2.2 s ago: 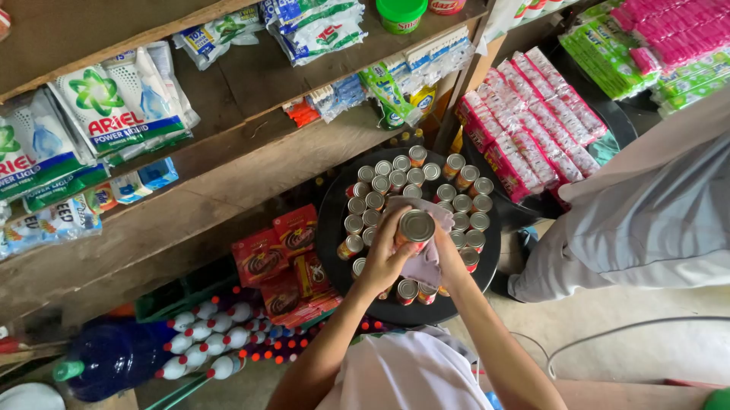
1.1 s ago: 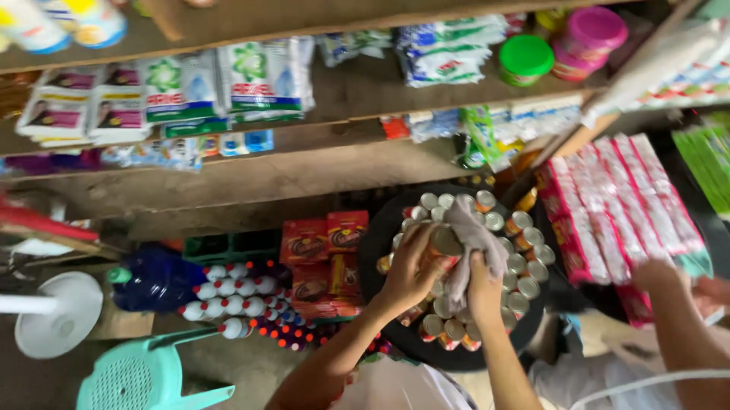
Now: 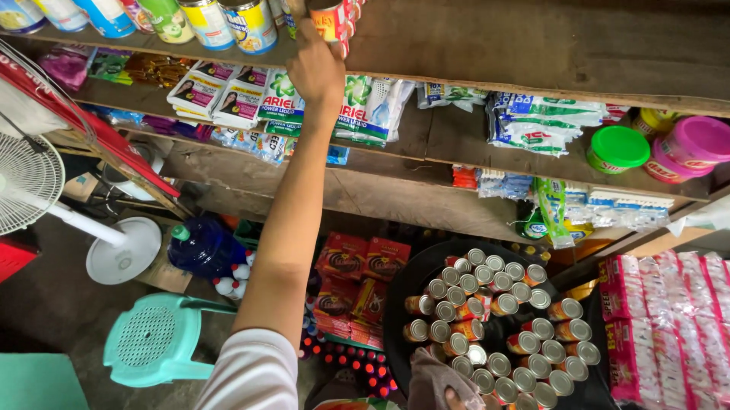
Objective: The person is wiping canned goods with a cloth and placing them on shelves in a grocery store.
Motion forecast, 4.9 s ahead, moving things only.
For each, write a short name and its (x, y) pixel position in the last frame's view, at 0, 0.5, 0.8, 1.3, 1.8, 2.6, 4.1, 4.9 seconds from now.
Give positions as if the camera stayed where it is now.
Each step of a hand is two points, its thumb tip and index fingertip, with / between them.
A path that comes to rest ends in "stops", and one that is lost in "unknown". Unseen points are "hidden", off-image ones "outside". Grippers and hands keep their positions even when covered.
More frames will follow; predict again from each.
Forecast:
pale lilac cloth: hidden (459, 377) (473, 367) (474, 374) (468, 377) (456, 380) (454, 380) (477, 399)
small red and yellow can: (327, 18) (338, 33) hidden hidden hidden hidden hidden hidden
left hand: (337, 45)/(303, 21) (347, 57)/(318, 34) (439, 230)/(436, 224) (459, 398)/(483, 367) (448, 389)/(450, 383) (438, 396)/(454, 386) (417, 409)/(448, 400) (446, 399)/(450, 388)

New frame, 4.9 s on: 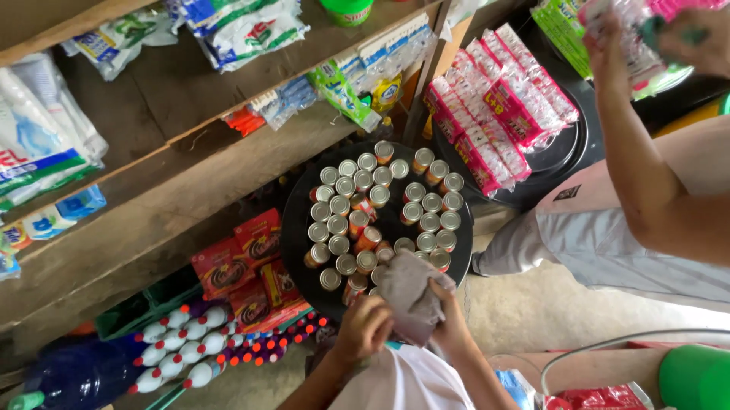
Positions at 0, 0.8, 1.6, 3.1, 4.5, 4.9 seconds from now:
pale lilac cloth: (412, 294) (450, 289) (448, 277) (358, 291) (428, 244) (424, 241)
small red and yellow can: hidden hidden (385, 216) (343, 266) (397, 249) (397, 253)
left hand: (390, 318)/(386, 308) (376, 219)/(358, 210) (393, 221)/(377, 204) (338, 264)/(357, 249) (380, 238)/(407, 230) (386, 241)/(402, 230)
right hand: (433, 280)/(413, 268) (472, 279)/(454, 275) (470, 267)/(455, 262) (354, 314)/(359, 278) (417, 267)/(428, 233) (412, 262)/(420, 232)

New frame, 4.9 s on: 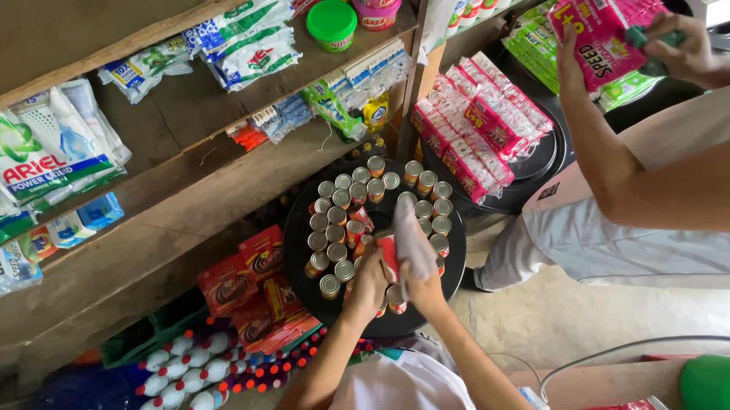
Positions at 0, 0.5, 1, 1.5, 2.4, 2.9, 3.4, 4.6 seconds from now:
pale lilac cloth: (412, 241) (406, 260) (403, 259) (398, 263) (389, 253) (406, 240) (402, 289) (407, 282)
small red and yellow can: (388, 257) (382, 252) (384, 266) (374, 239) (390, 290) (397, 289) (382, 251) (394, 263)
left hand: (377, 246)/(391, 236) (380, 250)/(384, 237) (392, 275)/(390, 238) (373, 241)/(374, 225) (384, 259)/(391, 246) (395, 265)/(399, 251) (394, 260)/(376, 225) (400, 273)/(390, 238)
right hand: (402, 261)/(407, 234) (396, 285)/(411, 240) (393, 282)/(400, 243) (397, 279)/(401, 240) (378, 262)/(383, 237) (402, 242)/(404, 236) (415, 264)/(397, 262) (423, 256)/(399, 251)

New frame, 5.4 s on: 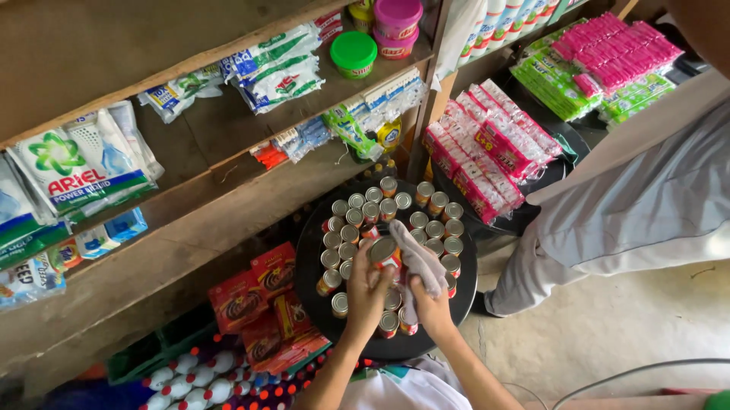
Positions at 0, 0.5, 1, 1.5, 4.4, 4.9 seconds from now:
pale lilac cloth: (419, 264) (377, 253) (389, 266) (392, 267) hidden hidden
small red and yellow can: (386, 256) (384, 291) (358, 263) (370, 264) hidden hidden
left hand: (390, 264)/(379, 239) (367, 267)/(375, 249) (360, 265)/(352, 239) (382, 276)/(356, 241) outside unknown
right hand: (417, 273)/(415, 253) (364, 266)/(366, 251) (376, 276)/(381, 257) (393, 253)/(377, 247) unknown

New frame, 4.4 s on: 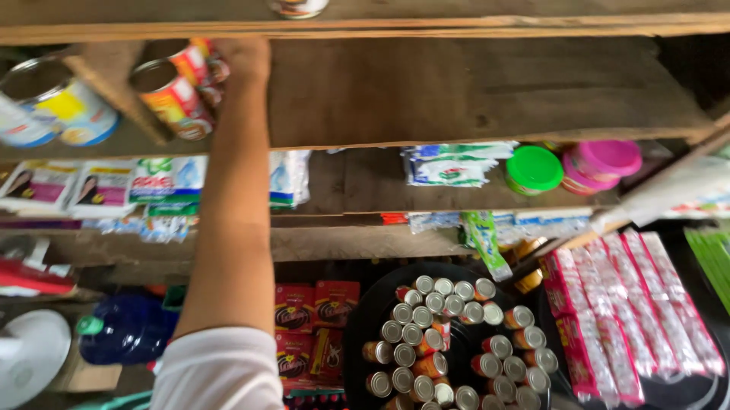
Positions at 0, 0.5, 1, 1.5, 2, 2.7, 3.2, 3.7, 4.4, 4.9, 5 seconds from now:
pale lilac cloth: hidden hidden outside outside outside (459, 353) (400, 330) (389, 315) outside outside (367, 387)
small red and yellow can: hidden (429, 348) (429, 348) (429, 348) (419, 337) (442, 348) (383, 338) hidden hidden hidden outside

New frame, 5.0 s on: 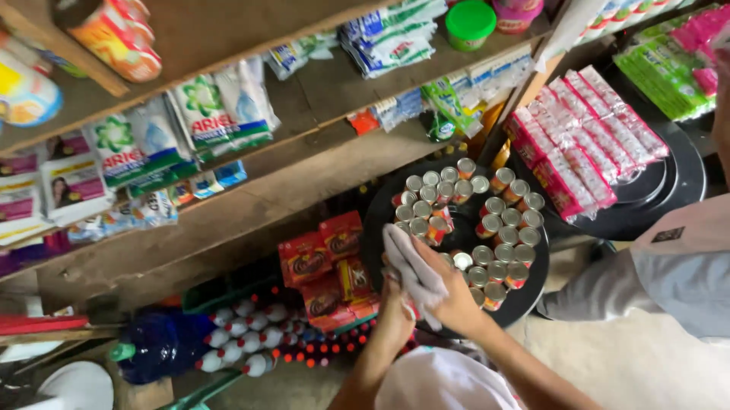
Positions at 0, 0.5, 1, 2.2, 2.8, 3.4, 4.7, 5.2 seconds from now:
pale lilac cloth: (413, 271) (428, 170) (442, 179) (457, 206) (464, 189) (464, 198) (467, 178) (474, 194)
small red and yellow can: (404, 303) (409, 191) (421, 214) (389, 227) (394, 213) (441, 217) (447, 202) (457, 196)
left hand: (387, 276)/(398, 254) (385, 182)/(413, 160) (394, 197)/(421, 186) (367, 207)/(398, 200) (368, 198)/(403, 187) (427, 198)/(449, 194) (453, 228)/(446, 189) (454, 217)/(443, 181)
right hand: (405, 286)/(402, 239) (418, 187)/(417, 151) (435, 189)/(433, 159) (472, 214)/(457, 203) (480, 196)/(469, 186) (447, 215)/(467, 173) (467, 190)/(459, 180) (475, 200)/(462, 191)

